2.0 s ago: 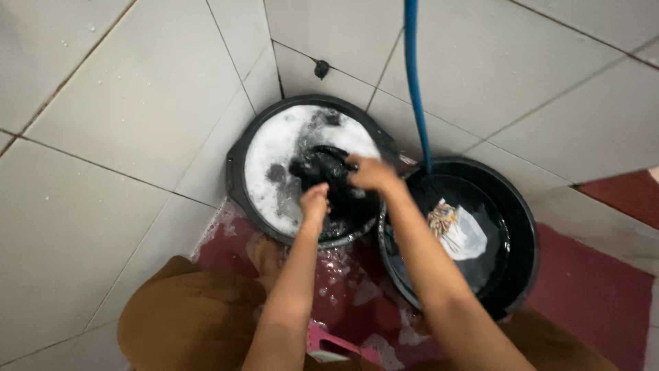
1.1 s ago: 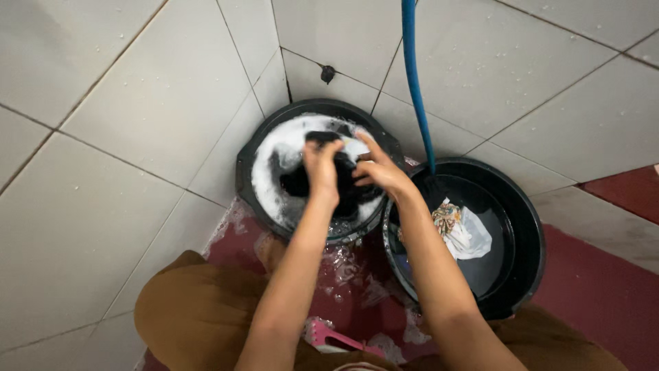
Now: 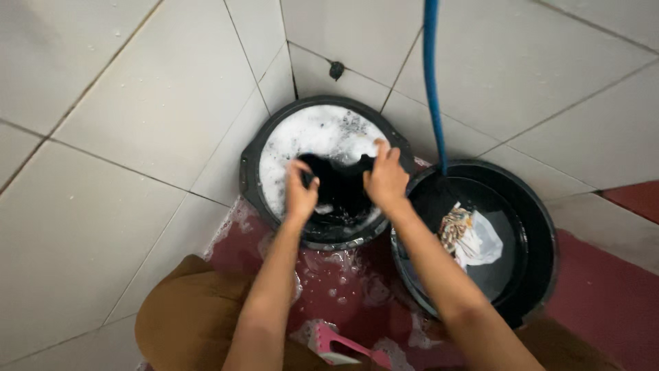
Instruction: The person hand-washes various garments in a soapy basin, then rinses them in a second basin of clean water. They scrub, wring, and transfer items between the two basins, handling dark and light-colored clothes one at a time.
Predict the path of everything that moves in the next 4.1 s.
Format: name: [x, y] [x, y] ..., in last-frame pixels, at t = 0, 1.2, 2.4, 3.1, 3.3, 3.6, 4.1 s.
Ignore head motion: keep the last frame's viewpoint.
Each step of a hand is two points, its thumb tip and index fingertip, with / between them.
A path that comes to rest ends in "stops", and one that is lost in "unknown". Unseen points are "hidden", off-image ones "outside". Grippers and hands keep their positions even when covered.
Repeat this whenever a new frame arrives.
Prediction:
black garment: [338, 185] [366, 165] [364, 194] [345, 157] [353, 168] [368, 167] [395, 178]
left hand: [315, 181]/[307, 174] [340, 141]/[342, 126] [391, 164]/[363, 123] [278, 148]/[298, 135] [310, 169]/[347, 176] [316, 157]/[337, 142] [392, 183]/[395, 156]
right hand: [369, 172]/[378, 146] [379, 137]/[373, 95] [385, 132]/[392, 107] [380, 128]/[399, 97] [347, 155]/[351, 116] [395, 162]/[404, 128] [392, 137]/[380, 143]

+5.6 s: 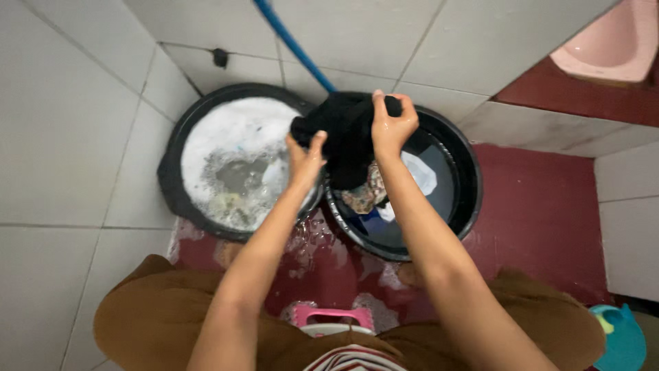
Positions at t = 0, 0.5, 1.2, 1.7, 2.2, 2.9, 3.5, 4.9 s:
black garment: [346, 134] [368, 137] [342, 156] stops
white patterned garment with navy trim: hidden [272, 174] [283, 176] [238, 155] [260, 178] [257, 151] [237, 187] [232, 163]
left hand: [320, 138]/[300, 132] [353, 169]/[359, 158] [254, 204]/[254, 202] [228, 169]/[244, 161] [249, 183]/[250, 191] [222, 163]/[220, 155] [213, 155]/[212, 157] [248, 156]/[235, 144]
right hand: [380, 91]/[389, 99] [355, 150]/[361, 131] [279, 205]/[276, 198] [244, 125]/[245, 137] [278, 191]/[282, 186] [296, 113]/[299, 125] [268, 158]/[263, 157] [252, 176]/[241, 157]

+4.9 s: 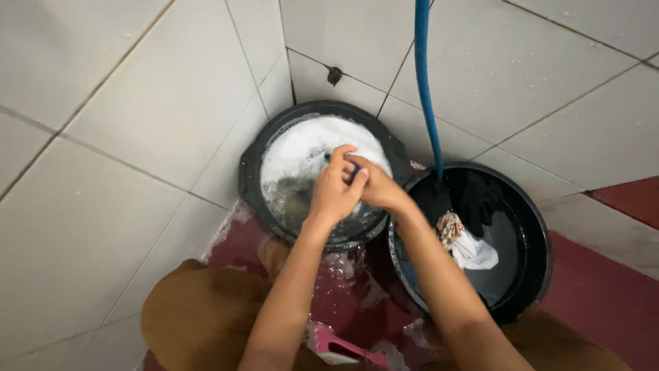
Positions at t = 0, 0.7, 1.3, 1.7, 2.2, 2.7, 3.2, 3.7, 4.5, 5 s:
white patterned garment with navy trim: [352, 173] [330, 200] [379, 190] [372, 198] [375, 198] [452, 189] [479, 214] stops
white garment with colorful dashes: hidden hidden hidden hidden hidden hidden [349, 194] [338, 212] [346, 213] [343, 193]
left hand: [359, 171]/[352, 157] [309, 178]/[331, 196] [361, 174]/[387, 171] [388, 212]/[385, 215] [384, 222]/[375, 214] [434, 222]/[411, 180] [355, 201]/[336, 192] [324, 204]/[328, 212] [330, 202]/[329, 210] [322, 184]/[340, 179]
right hand: [348, 188]/[344, 168] [346, 194]/[338, 197] [396, 174]/[373, 176] [366, 158]/[364, 174] [370, 171]/[376, 177] [428, 189]/[464, 175] [356, 200]/[354, 181] [343, 194]/[346, 207] [347, 216]/[347, 209] [353, 181]/[361, 182]

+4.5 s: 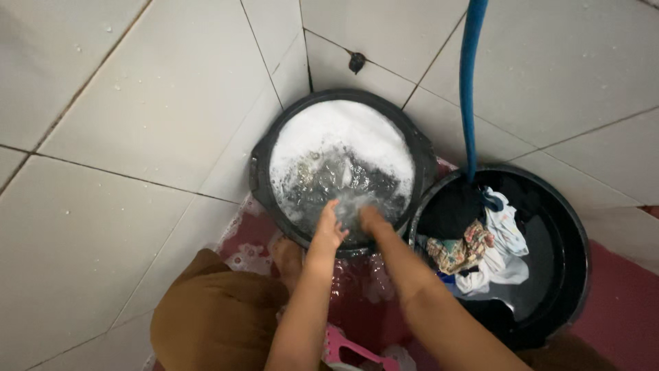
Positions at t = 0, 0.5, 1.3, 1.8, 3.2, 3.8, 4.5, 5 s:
white garment with colorful dashes: [352, 209] [351, 195] [343, 211] [378, 194] [397, 208] [475, 229] stops
pale garment with yellow trim: [308, 194] [308, 194] [308, 194] [308, 194] [308, 194] [308, 194] [323, 200] [339, 205]
left hand: [336, 198]/[334, 206] [328, 181]/[347, 176] [321, 191]/[344, 201] [340, 191]/[385, 188] [409, 236]/[399, 226] [419, 217]/[400, 191] [320, 209]/[305, 204] [329, 193]/[342, 192]
right hand: [353, 212]/[353, 205] [363, 185]/[372, 186] [347, 209]/[343, 208] [388, 127]/[397, 123] [395, 190]/[403, 181] [431, 199]/[443, 186] [329, 219]/[321, 209] [347, 207]/[345, 215]

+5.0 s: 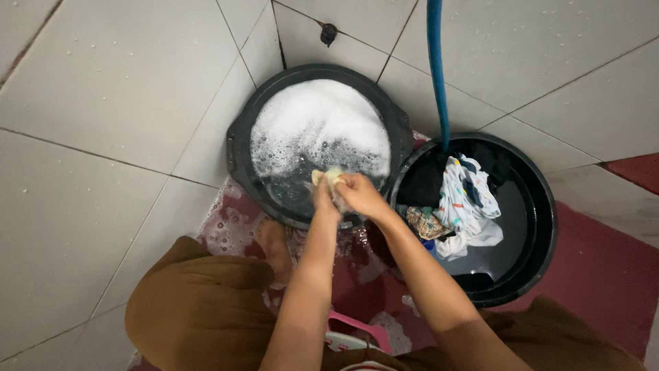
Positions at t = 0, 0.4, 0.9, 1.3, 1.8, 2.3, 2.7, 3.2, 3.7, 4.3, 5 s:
pale garment with yellow trim: [329, 183] [335, 191] [356, 177] [337, 186] [364, 183] [369, 173] [359, 173] [423, 185] [455, 201] stops
left hand: [318, 173]/[330, 172] [328, 183]/[337, 191] [338, 158]/[343, 160] [324, 178]/[334, 196] [331, 162]/[365, 177] [358, 165]/[365, 164] [368, 194]/[368, 190] [418, 189]/[386, 161] [352, 196]/[324, 184] [307, 199]/[306, 203] [286, 196]/[284, 205]
right hand: [338, 186]/[335, 194] [341, 200]/[343, 192] [352, 180]/[353, 171] [335, 206]/[334, 194] [376, 175]/[364, 174] [385, 158]/[353, 143] [340, 152]/[344, 154] [404, 161]/[420, 150] [386, 182]/[394, 166] [336, 223]/[333, 213] [319, 232]/[314, 215]

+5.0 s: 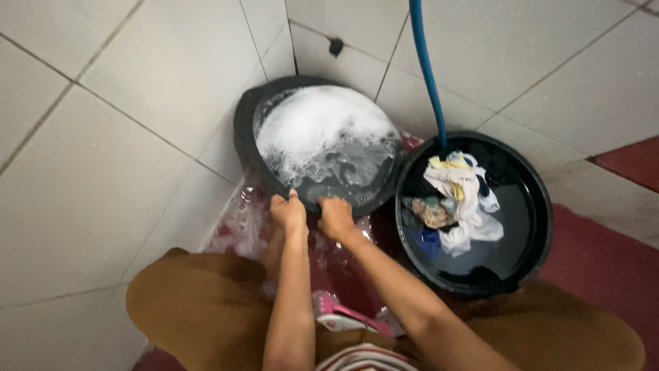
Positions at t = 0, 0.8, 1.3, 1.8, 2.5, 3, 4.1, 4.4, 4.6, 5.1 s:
black basin with handles: [319, 146] [292, 122] [302, 116] [301, 113] [314, 133] [316, 145] [303, 154] [296, 168] [303, 172] [310, 167]
left hand: [293, 189]/[291, 197] [308, 113]/[298, 114] [311, 103]/[303, 112] [337, 88]/[327, 96] [300, 143]/[284, 141] [295, 199]/[254, 184] [364, 195]/[354, 204] [366, 194]/[357, 197] [371, 206]/[354, 194] [373, 173]/[372, 162]
right hand: [323, 220]/[318, 205] [303, 155]/[310, 150] [301, 148]/[307, 141] [332, 132]/[328, 123] [303, 181]/[308, 166] [315, 225]/[315, 210] [355, 215]/[353, 205] [356, 210]/[354, 201] [359, 209]/[358, 200] [417, 146]/[441, 128]

